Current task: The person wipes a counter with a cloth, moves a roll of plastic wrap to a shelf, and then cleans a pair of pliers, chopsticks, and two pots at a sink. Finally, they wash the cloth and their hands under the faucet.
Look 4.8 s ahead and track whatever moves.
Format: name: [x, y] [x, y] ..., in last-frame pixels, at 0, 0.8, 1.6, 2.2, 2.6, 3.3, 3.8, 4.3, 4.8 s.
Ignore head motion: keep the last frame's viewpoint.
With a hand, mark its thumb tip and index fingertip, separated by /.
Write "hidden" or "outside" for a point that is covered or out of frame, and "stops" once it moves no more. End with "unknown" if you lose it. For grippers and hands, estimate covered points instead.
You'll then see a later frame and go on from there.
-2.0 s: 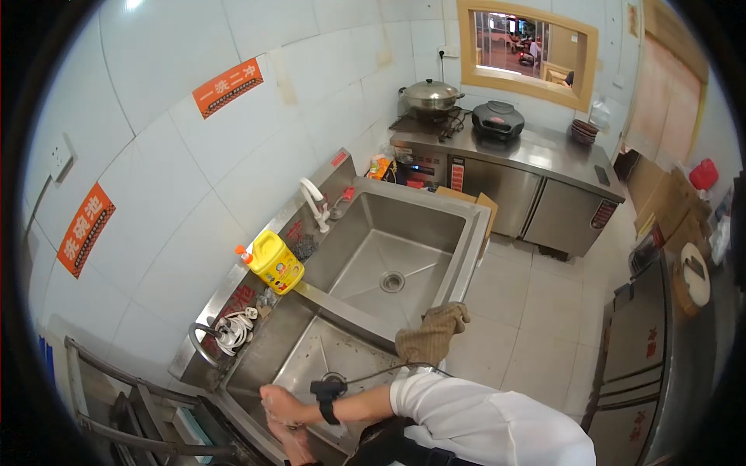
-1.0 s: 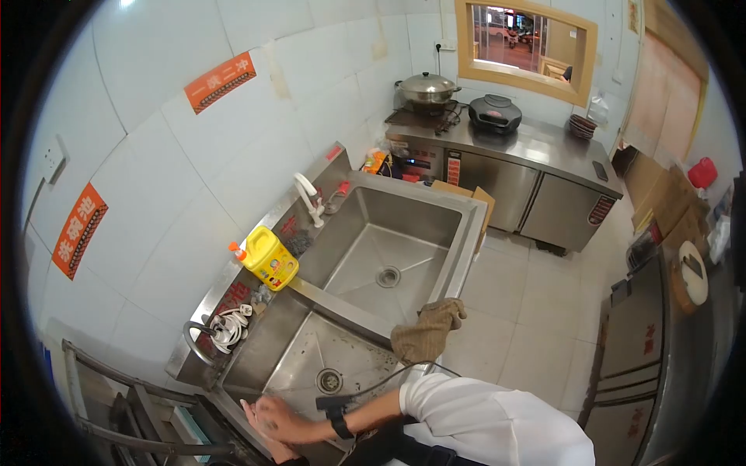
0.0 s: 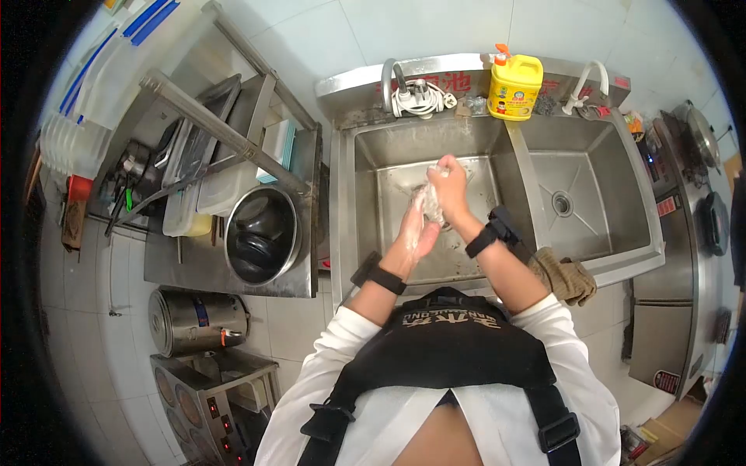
thin beige cleaning cloth: [432, 202] [399, 211] [423, 206] [438, 203] [413, 216] hidden hidden [437, 181] [454, 168]
left hand: [421, 188]/[435, 186] [407, 191]/[419, 186] [423, 207]/[431, 196] [426, 191]/[439, 186] [407, 191]/[426, 190] [410, 185]/[424, 183] [391, 189]/[407, 187] [409, 195]/[409, 184] [403, 191]/[399, 181]
right hand: [426, 179]/[434, 172] [400, 204]/[406, 197] [410, 199]/[416, 195] [424, 176]/[429, 172] [411, 183]/[417, 183] [410, 193]/[417, 190] [390, 216]/[395, 201] [476, 150]/[470, 154] [481, 130]/[476, 133]

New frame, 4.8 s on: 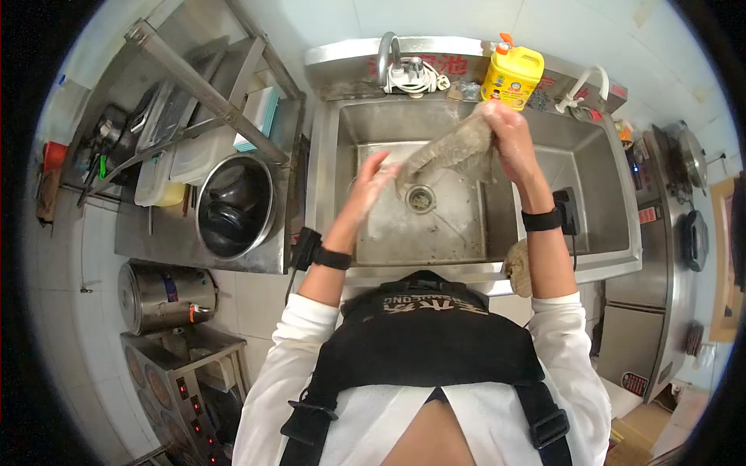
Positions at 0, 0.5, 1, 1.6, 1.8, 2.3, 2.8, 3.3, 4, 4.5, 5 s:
thin beige cleaning cloth: [451, 148] [471, 180] [439, 171] [428, 177] [438, 192] [433, 191] [416, 183] [405, 195] [406, 195] [411, 196] [417, 199]
left hand: [392, 167]/[387, 156] [410, 190]/[406, 190] [379, 153]/[386, 150] [375, 173]/[376, 161] [391, 185]/[391, 177] [415, 158]/[418, 158] [404, 162]/[427, 165] [400, 166]/[423, 173] [389, 170]/[410, 169] [410, 165]/[421, 164] [409, 166]/[426, 163]
right hand: [484, 113]/[478, 114] [548, 87]/[536, 87] [505, 153]/[499, 146] [497, 183]/[494, 168] [500, 163]/[503, 155] [449, 180]/[451, 173] [416, 171]/[423, 173] [402, 190]/[410, 189] [398, 192]/[404, 187] [412, 171]/[416, 168] [415, 162]/[421, 156]

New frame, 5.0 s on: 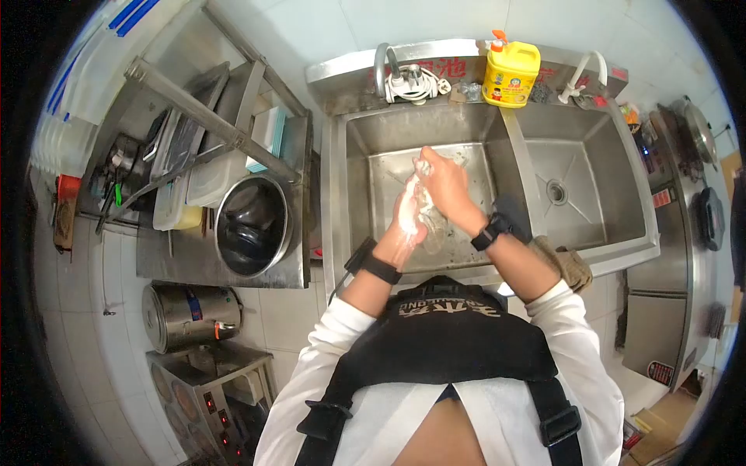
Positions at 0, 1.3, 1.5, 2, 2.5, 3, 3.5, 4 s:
thin beige cleaning cloth: [425, 206] [488, 186] [480, 182] [437, 180] [405, 148] [458, 66] stops
left hand: [414, 175]/[430, 170] [411, 190]/[436, 184] [431, 189]/[441, 168] [409, 159]/[428, 152] [404, 154]/[416, 152] [390, 115]/[398, 113] [382, 108]/[388, 103] [376, 117]/[387, 111]
right hand: [419, 171]/[424, 164] [393, 223]/[395, 222] [432, 153]/[434, 155] [417, 144]/[416, 133] [401, 135]/[406, 135] [398, 89]/[399, 93] [377, 108]/[377, 99] [374, 109]/[377, 103]

